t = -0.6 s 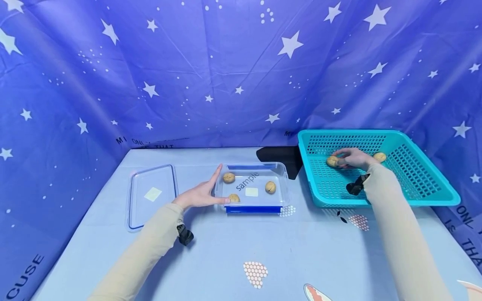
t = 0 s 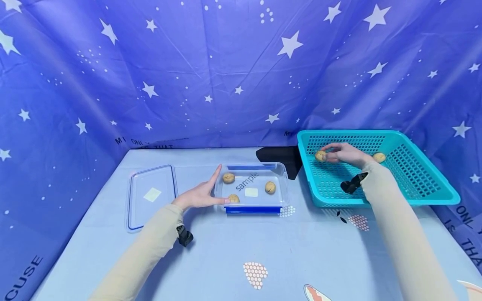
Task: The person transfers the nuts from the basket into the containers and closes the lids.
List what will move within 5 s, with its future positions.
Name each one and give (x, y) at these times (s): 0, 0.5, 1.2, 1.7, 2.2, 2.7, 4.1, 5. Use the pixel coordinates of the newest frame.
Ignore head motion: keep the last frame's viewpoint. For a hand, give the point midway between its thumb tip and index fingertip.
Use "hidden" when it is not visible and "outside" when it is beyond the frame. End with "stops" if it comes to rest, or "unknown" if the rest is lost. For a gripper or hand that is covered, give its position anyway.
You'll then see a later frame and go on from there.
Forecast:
walnut: (321, 156) (314, 152) (311, 150) (300, 156) (289, 164) (279, 173) (255, 201) (255, 201)
right hand: (326, 154) (321, 150) (317, 149) (306, 155) (296, 163) (284, 173) (271, 188) (288, 170)

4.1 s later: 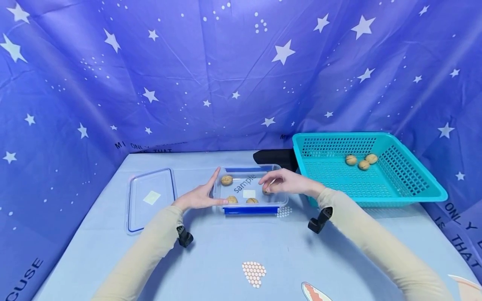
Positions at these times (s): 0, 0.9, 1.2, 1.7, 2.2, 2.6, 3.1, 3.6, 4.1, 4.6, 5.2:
walnut: (351, 160) (351, 160) (351, 160) (351, 160) (351, 160) (351, 160) (351, 160) (351, 160) (351, 160) (350, 159) (341, 162)
right hand: (267, 188) (283, 170) (292, 165) (307, 159) (318, 154) (327, 150) (336, 148) (345, 148) (354, 147) (357, 154) (346, 160)

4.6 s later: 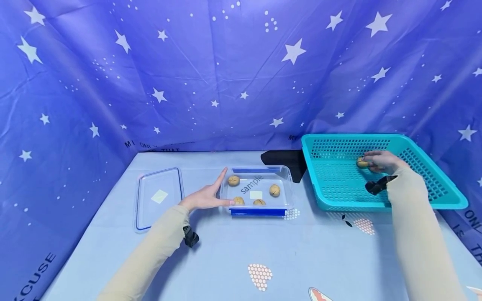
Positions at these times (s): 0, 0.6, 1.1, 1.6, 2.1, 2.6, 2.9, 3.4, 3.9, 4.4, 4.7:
walnut: (362, 162) (353, 164) (345, 163) (337, 158) (335, 153) (331, 152) (321, 153) (307, 157) (292, 166) (282, 175) (280, 177)
right hand: (369, 156) (357, 162) (349, 162) (341, 154) (340, 149) (336, 148) (326, 150) (311, 154) (295, 163) (285, 174) (284, 177)

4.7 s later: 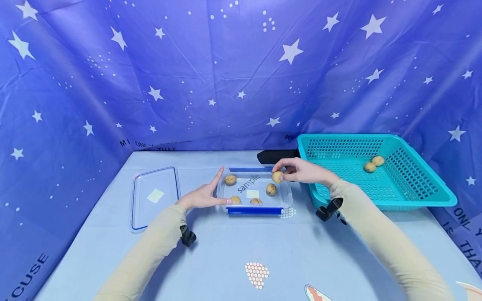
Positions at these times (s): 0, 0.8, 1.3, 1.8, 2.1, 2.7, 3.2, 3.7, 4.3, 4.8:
walnut: (277, 176) (269, 198) stops
right hand: (280, 176) (283, 174) (293, 164) (308, 157) (316, 157) (330, 156) (345, 153) (358, 152) (373, 157) unknown

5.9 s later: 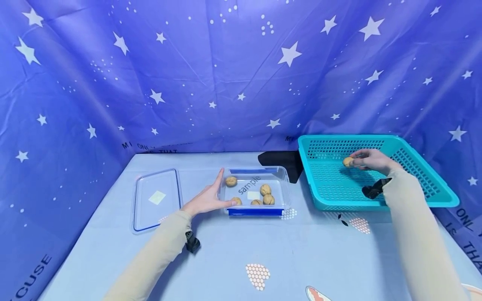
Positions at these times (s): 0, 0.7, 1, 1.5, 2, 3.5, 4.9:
walnut: (349, 161) (340, 158) (334, 154) (319, 152) (302, 156) (279, 182) (279, 195)
right hand: (353, 161) (345, 156) (340, 152) (326, 149) (307, 154) (283, 183) (299, 166)

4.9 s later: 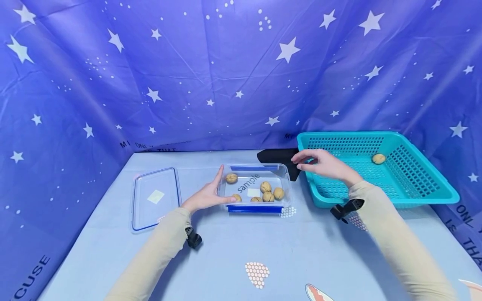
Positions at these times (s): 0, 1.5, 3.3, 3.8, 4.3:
walnut: (379, 158) (379, 158) (379, 158) (367, 161) (358, 164)
right hand: (299, 164) (336, 147) unknown

